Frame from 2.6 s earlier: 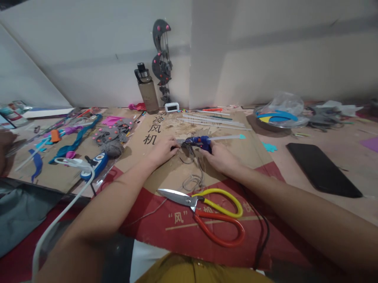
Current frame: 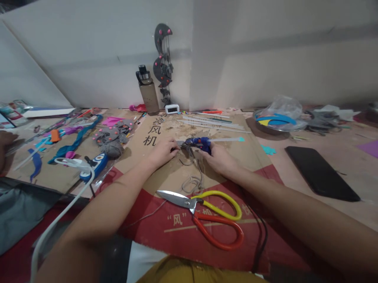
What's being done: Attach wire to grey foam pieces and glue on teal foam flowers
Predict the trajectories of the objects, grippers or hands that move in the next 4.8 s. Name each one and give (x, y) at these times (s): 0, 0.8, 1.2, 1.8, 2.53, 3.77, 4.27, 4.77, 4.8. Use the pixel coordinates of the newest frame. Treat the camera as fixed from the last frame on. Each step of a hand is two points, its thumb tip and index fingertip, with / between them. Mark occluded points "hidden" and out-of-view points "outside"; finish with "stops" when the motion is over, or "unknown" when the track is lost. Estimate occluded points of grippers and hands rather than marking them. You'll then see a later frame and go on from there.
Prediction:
blue hot glue gun: (201, 143) (202, 143) (202, 142) (201, 144) (201, 144) (230, 143) (233, 151) stops
grey foam crescent: (185, 147) (186, 147) (185, 147) (185, 149) (185, 148) (183, 146) (179, 150) (171, 129) (168, 127)
left hand: (178, 150)/(180, 151) (178, 150)/(180, 151) (178, 150)/(180, 151) (178, 150)/(180, 150) (178, 150)/(180, 151) (174, 145)/(173, 138) (177, 147)/(175, 144) (168, 132)/(164, 131) (165, 130)/(161, 129)
right hand: (200, 150)/(203, 149) (200, 149)/(202, 148) (200, 148)/(202, 147) (199, 150)/(202, 150) (200, 149)/(202, 148) (227, 144)/(235, 144) (198, 143)/(197, 144) (196, 149)/(194, 149) (196, 150)/(194, 150)

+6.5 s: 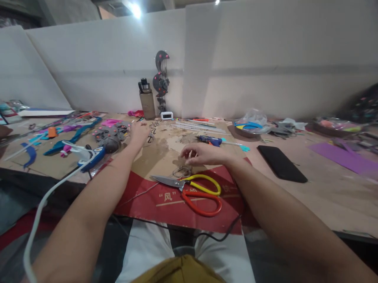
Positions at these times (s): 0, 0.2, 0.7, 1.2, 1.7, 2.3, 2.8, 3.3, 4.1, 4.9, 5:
scissors with red and yellow handles: (188, 187) (188, 187) (188, 187) (188, 187) (188, 187) (188, 187) (188, 187) (188, 187) (198, 156) (147, 125) (145, 124)
thin grey wire: (182, 171) (179, 170) (183, 144) (183, 137) (182, 137) (168, 144) (133, 146) (139, 143) (143, 151) (147, 145) (146, 145)
left hand: (151, 129)/(149, 126) (155, 129)/(156, 129) (180, 141)/(177, 147) (153, 130)/(153, 132) (162, 128)/(161, 127) (168, 127)/(165, 131) (112, 117)/(112, 119) (138, 115)/(135, 119) (155, 120)/(156, 131) (141, 116)/(143, 122) (140, 116)/(141, 121)
right hand: (187, 163)/(182, 159) (185, 170)/(182, 169) (189, 139)/(191, 140) (190, 133)/(193, 136) (194, 129)/(195, 131) (192, 131)/(192, 131) (219, 104)/(219, 106) (221, 153)/(221, 152) (198, 159)/(197, 152) (174, 196)/(172, 171) (171, 228)/(157, 194)

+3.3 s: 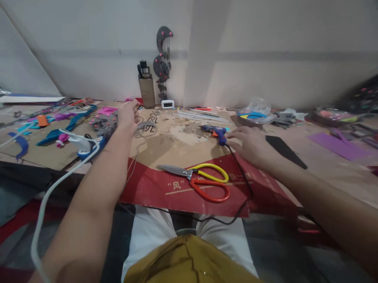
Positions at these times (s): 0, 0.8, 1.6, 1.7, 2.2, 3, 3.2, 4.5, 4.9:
scissors with red and yellow handles: (196, 176) (204, 144) (148, 112) (147, 112) (141, 110) (183, 130) (187, 134) (190, 146) (190, 146)
thin grey wire: (141, 132) (145, 141) (149, 134) (148, 134) (141, 135) (165, 136) (160, 129) (151, 136) (160, 130)
left hand: (138, 101)/(136, 106) (156, 107)/(158, 119) (142, 103)/(144, 109) (140, 103)/(142, 108) (134, 99)/(136, 107) (171, 110)/(175, 124) (163, 109)/(164, 113) (148, 102)/(146, 113) (155, 129)/(149, 129)
right hand: (226, 141)/(225, 140) (204, 147)/(203, 141) (181, 185)/(177, 160) (182, 214)/(165, 182) (158, 179)/(152, 161) (186, 139)/(184, 123) (189, 142)/(189, 130) (191, 126)/(188, 133) (197, 135)/(195, 141)

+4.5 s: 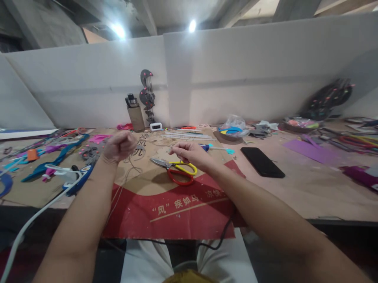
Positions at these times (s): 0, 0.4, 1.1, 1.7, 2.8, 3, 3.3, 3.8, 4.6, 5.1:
scissors with red and yellow handles: (174, 167) (174, 167) (174, 167) (174, 160) (195, 134) stops
thin grey wire: (135, 164) (147, 156) (163, 154) (141, 157) (162, 160) (168, 172) (161, 189) (171, 177) (169, 175) (168, 174)
stack of teal foam flowers: (230, 152) (230, 152) (230, 152) (230, 152) (230, 152) (230, 152) (230, 152) (230, 152) (231, 152) (230, 136)
left hand: (132, 133)/(131, 143) (143, 154)/(138, 155) (164, 148)/(160, 153) (143, 138)/(143, 140) (160, 158)/(165, 158) (166, 170)/(173, 171) (160, 180)/(165, 189) (169, 171)/(170, 176) (170, 169)/(172, 171) (172, 167)/(173, 170)
right hand: (171, 151)/(170, 157) (179, 158)/(179, 163) (176, 155)/(176, 151) (179, 165)/(178, 156) (197, 136)/(195, 132) (202, 132)/(199, 132) (223, 138)/(228, 144) (225, 148)/(233, 151) (227, 152)/(231, 151) (232, 136)/(234, 136)

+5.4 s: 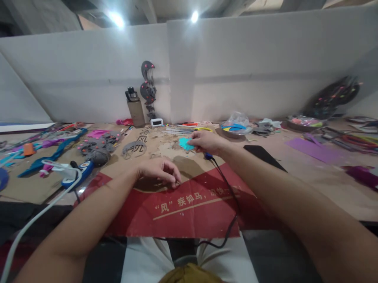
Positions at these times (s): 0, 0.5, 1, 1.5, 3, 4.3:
thin grey wire: (167, 186) (157, 173) (154, 175) stops
stack of teal foam flowers: (186, 144) (178, 157) (180, 163) (181, 163) (185, 157) (194, 147)
teal foam flower: hidden hidden (172, 155) (167, 145) (174, 154) (173, 154)
left hand: (177, 182)/(179, 182) (175, 156)/(169, 162) (171, 153)/(166, 156) (164, 145)/(160, 149) (172, 153)/(169, 156) (172, 152)/(166, 156)
right hand: (187, 143)/(192, 142) (179, 155)/(178, 153) (180, 161)/(179, 159) (182, 159)/(180, 161) (180, 152)/(184, 154) (190, 140)/(194, 144)

